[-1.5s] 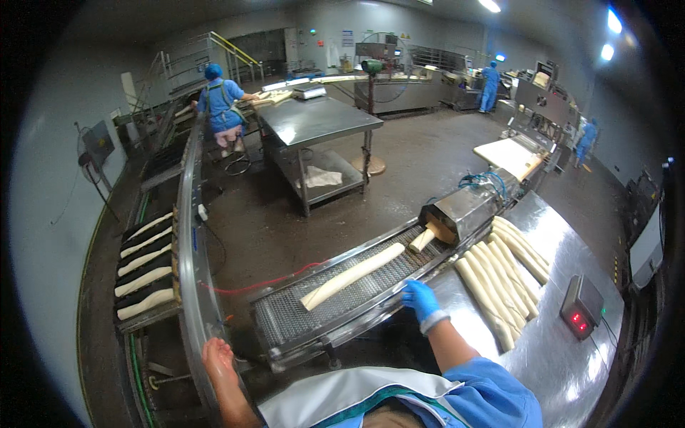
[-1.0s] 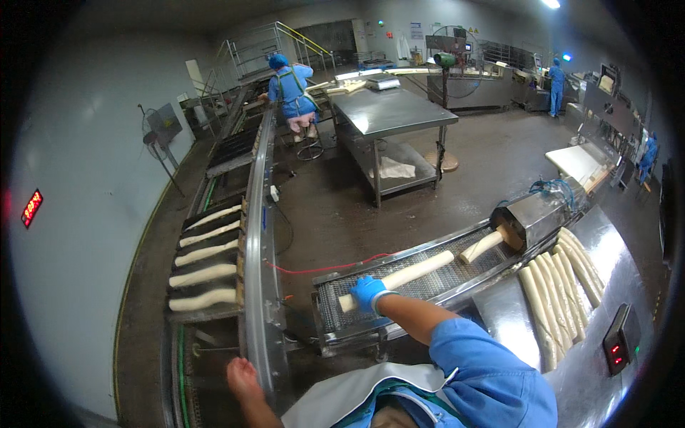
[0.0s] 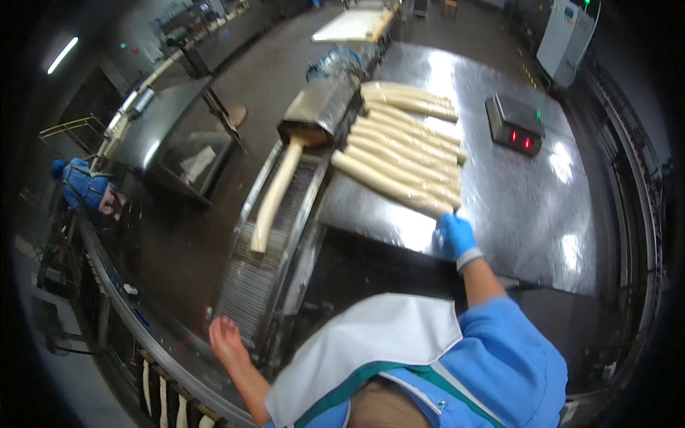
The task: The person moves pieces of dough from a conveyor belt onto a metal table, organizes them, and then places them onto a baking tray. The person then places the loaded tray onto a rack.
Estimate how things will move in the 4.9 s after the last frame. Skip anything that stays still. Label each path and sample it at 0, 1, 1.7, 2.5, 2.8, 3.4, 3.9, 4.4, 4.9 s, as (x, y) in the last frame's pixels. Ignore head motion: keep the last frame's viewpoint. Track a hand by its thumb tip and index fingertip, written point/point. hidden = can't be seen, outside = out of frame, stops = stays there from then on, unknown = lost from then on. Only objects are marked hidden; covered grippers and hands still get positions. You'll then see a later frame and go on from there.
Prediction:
pale dough log: (391, 184) (404, 163) (404, 163) (404, 163) (404, 163) (399, 178) (384, 178) (218, 274) outside
pale dough log: (276, 195) (267, 219) (365, 199) (386, 197) (386, 197) (380, 198) (379, 192) (226, 275) outside
pale dough log: hidden (333, 137) (333, 137) (282, 182) (283, 187) (372, 195) (362, 197) (220, 307) outside
pale dough log: (401, 173) (401, 173) (401, 173) (401, 173) (401, 173) (400, 169) (388, 165) (221, 244) (150, 421)
pale dough log: (405, 162) (405, 162) (405, 162) (405, 162) (405, 162) (406, 158) (394, 156) (209, 232) outside
left hand: (215, 324)/(217, 320) (258, 276)/(242, 273) (357, 204)/(347, 207) (264, 233)/(246, 224) (287, 231)/(273, 228) (397, 203)/(405, 207) (391, 196)/(404, 193) (205, 308)/(213, 277) outside
right hand: (447, 214)/(443, 220) (451, 174)/(456, 159) (426, 226)/(417, 203) (452, 178)/(451, 160) (438, 182)/(438, 160) (429, 173)/(426, 176) (426, 174)/(413, 180) (228, 197)/(220, 200) (120, 356)/(124, 364)

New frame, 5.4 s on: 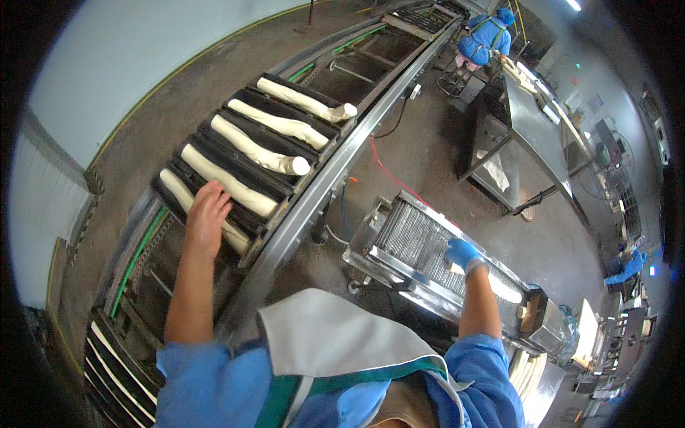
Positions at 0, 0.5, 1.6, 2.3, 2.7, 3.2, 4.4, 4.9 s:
pale dough log: (255, 150) (230, 177) (260, 384) (260, 384) hidden hidden hidden hidden
pale dough log: (305, 103) (305, 103) (224, 176) (199, 229) hidden hidden hidden hidden
pale dough log: (492, 282) (478, 275) (495, 388) stops
pale dough log: hidden (526, 313) (526, 313) (518, 304) (496, 355) (479, 403) (491, 383) (491, 383)
pale dough log: hidden hidden hidden hidden (524, 319) (524, 319) (504, 296) (495, 318)
left hand: (210, 191)/(216, 182) (260, 170)/(248, 165) (249, 179)/(230, 167) (275, 196)/(274, 188) (354, 206)/(353, 200) (435, 240)/(432, 235) (313, 229)/(314, 227) (343, 219)/(343, 219)
right hand: (446, 251)/(445, 246) (448, 265)/(449, 255) (482, 327)/(480, 327) (458, 277)/(463, 270) (455, 390)/(461, 390) (467, 398)/(483, 393) (461, 271)/(464, 266) (470, 354)/(477, 353)

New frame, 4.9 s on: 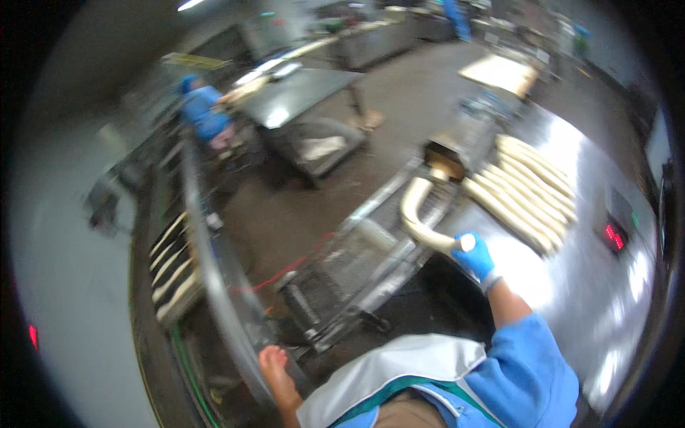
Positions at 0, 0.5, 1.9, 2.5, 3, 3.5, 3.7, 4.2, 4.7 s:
pale dough log: (417, 223) (543, 286) hidden (590, 263) (576, 290) (502, 249) (500, 221) (499, 232) (499, 232)
pale dough log: hidden (496, 184) (496, 184) (496, 184) (388, 242) (373, 246) (363, 254) (475, 213) (494, 240)
pale dough log: hidden hidden hidden (440, 189) (440, 189) (440, 189) (440, 189) (440, 189) (381, 210)
left hand: (271, 349)/(272, 348) (322, 290)/(323, 290) (366, 306)/(365, 303) (356, 300)/(356, 299) (340, 280)/(329, 266) (321, 293)/(308, 282) (311, 295)/(298, 290) (472, 238)/(463, 231) (357, 248)/(344, 235)
right hand: (453, 254)/(458, 242) (579, 320)/(581, 319) (567, 223)/(570, 209) (583, 279)/(590, 269) (561, 302)/(571, 297) (493, 245)/(490, 234) (507, 222)/(508, 210) (540, 258)/(542, 246) (537, 281)/(548, 258)

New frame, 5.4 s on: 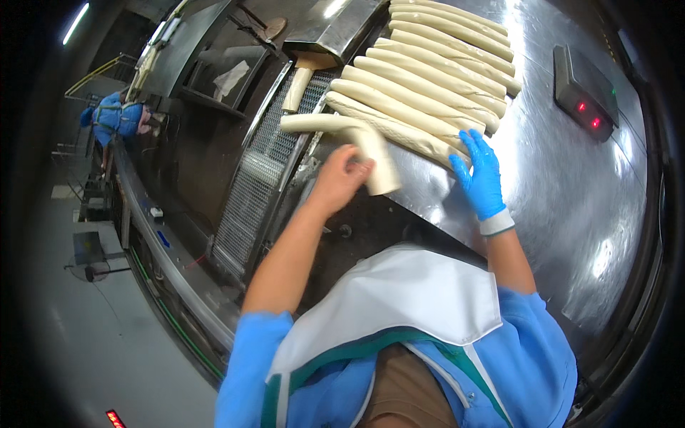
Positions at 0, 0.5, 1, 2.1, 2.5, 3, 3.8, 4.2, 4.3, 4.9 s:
pale dough log: (404, 111) (404, 111) (404, 111) (404, 111) (414, 111) (418, 100) (378, 97) (100, 241) (86, 275) (222, 409)
pale dough log: (396, 125) (396, 125) (396, 125) (396, 125) (396, 125) (410, 113) (372, 116) (113, 246) (96, 276) (241, 422)
pale dough log: (390, 133) (390, 133) (390, 133) (390, 133) (390, 133) (400, 128) (324, 142) (132, 234) (120, 244) (160, 301)
pale dough log: (350, 131) (383, 150) (389, 146) (389, 146) (389, 146) (388, 140) (354, 131) (128, 256) (111, 280) outside
pale dough log: (298, 89) (298, 89) (274, 120) (256, 152) (367, 161) (375, 150) (363, 137) (152, 250) (128, 278) outside
pale dough log: hidden hidden hidden (305, 118) (305, 118) (305, 118) (305, 118) (305, 118) (305, 118) (281, 163)
black five-slot baking tray: hidden hidden hidden hidden hidden hidden (150, 296) (150, 296) (150, 296) (161, 305)
left hand: (370, 164)/(354, 152) (387, 158)/(381, 135) (274, 166)/(259, 161) (262, 139)/(269, 133) (392, 179)/(396, 173) (410, 156)/(412, 150) (292, 148)/(326, 125) (124, 275)/(124, 252) (112, 292)/(110, 274) (188, 309)/(193, 312)
right hand: (455, 159)/(466, 134) (463, 190)/(457, 166) (445, 181)/(450, 148) (453, 127)/(455, 117) (458, 121)/(462, 109) (454, 116)/(449, 115) (375, 82)/(365, 85) (108, 204)/(110, 203) (92, 232)/(94, 233) (237, 218)/(234, 208)

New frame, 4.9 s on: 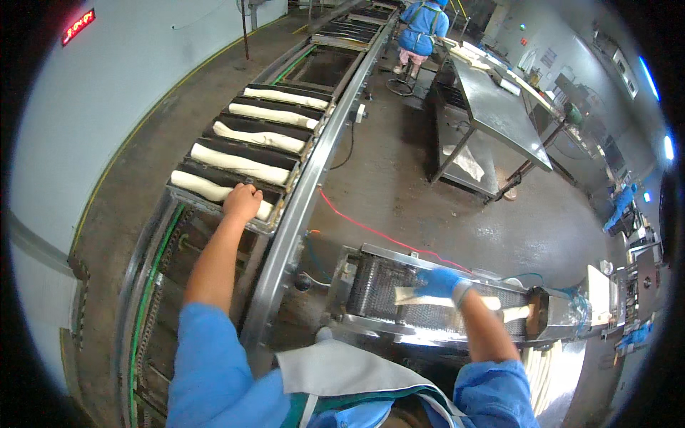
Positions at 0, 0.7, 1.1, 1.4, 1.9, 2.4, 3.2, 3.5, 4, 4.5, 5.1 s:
pale dough log: (259, 138) (259, 138) (161, 398) (153, 418) hidden hidden hidden hidden hidden hidden hidden
pale dough log: (447, 299) (510, 345) outside stops
pale dough log: (516, 314) (516, 314) (516, 314) (492, 313) (512, 362) (513, 401) stops
black five-slot baking tray: (257, 144) (199, 309) outside outside outside hidden hidden hidden hidden hidden hidden
black five-slot baking tray: hidden hidden hidden hidden (435, 415) (423, 410) (403, 423) outside outside (186, 422) (184, 411)
left hand: (258, 194)/(250, 196) (207, 341)/(198, 341) (185, 392)/(178, 384) (190, 404)/(186, 406) (332, 402)/(335, 398) (408, 378)/(409, 371) (403, 384)/(405, 379) (345, 419)/(344, 416) outside outside outside
right hand: (414, 286)/(417, 273) (525, 385)/(522, 373) (486, 399)/(485, 394) (459, 310)/(464, 296) (507, 388)/(511, 380) outside outside outside outside (238, 329)/(233, 317) (240, 311)/(237, 304)

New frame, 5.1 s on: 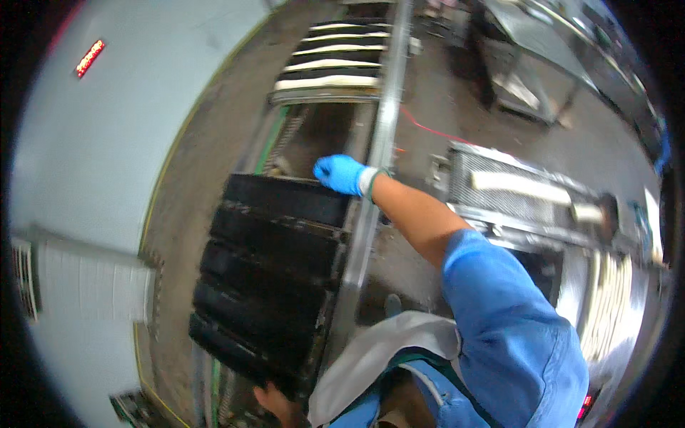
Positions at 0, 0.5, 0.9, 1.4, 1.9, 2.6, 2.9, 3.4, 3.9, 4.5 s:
pale dough log: (592, 300) (592, 300) (592, 300) (592, 300) (592, 300) (594, 308) (602, 306) (599, 322) (226, 344) (230, 370)
pale dough log: (582, 337) (582, 337) (582, 337) (582, 337) (604, 314) (605, 316) (605, 314) (582, 369) (223, 415) (223, 415)
pale dough log: (592, 300) (592, 300) (592, 300) (592, 300) (592, 300) (590, 306) (593, 304) (565, 339) (230, 377) (222, 425)
pale dough log: (521, 186) (522, 185) (593, 282) (580, 312) (578, 306) (580, 304) (587, 302) (554, 375) (226, 417) (229, 425)
pale dough log: (588, 213) (588, 213) (588, 213) (588, 213) (576, 214) (582, 298) (583, 294) (527, 406) outside outside
black five-slot baking tray: (268, 280) (257, 251) (269, 240) (312, 232) (541, 352) stops
left hand: (269, 382)/(265, 379) (249, 355)/(246, 356) (252, 324)/(246, 328) (252, 288)/(240, 295) (498, 191)/(504, 167) (584, 316)/(580, 320) (590, 312)/(586, 307) (532, 399)/(547, 356) outside (214, 414)/(197, 408)
right hand: (334, 174)/(330, 171) (477, 173)/(477, 167) (597, 321)/(604, 319) (578, 341)/(587, 340) (586, 338)/(592, 336) (602, 331)/(598, 324) (602, 327)/(596, 316) (610, 334)/(602, 297) (269, 342)/(265, 323) outside

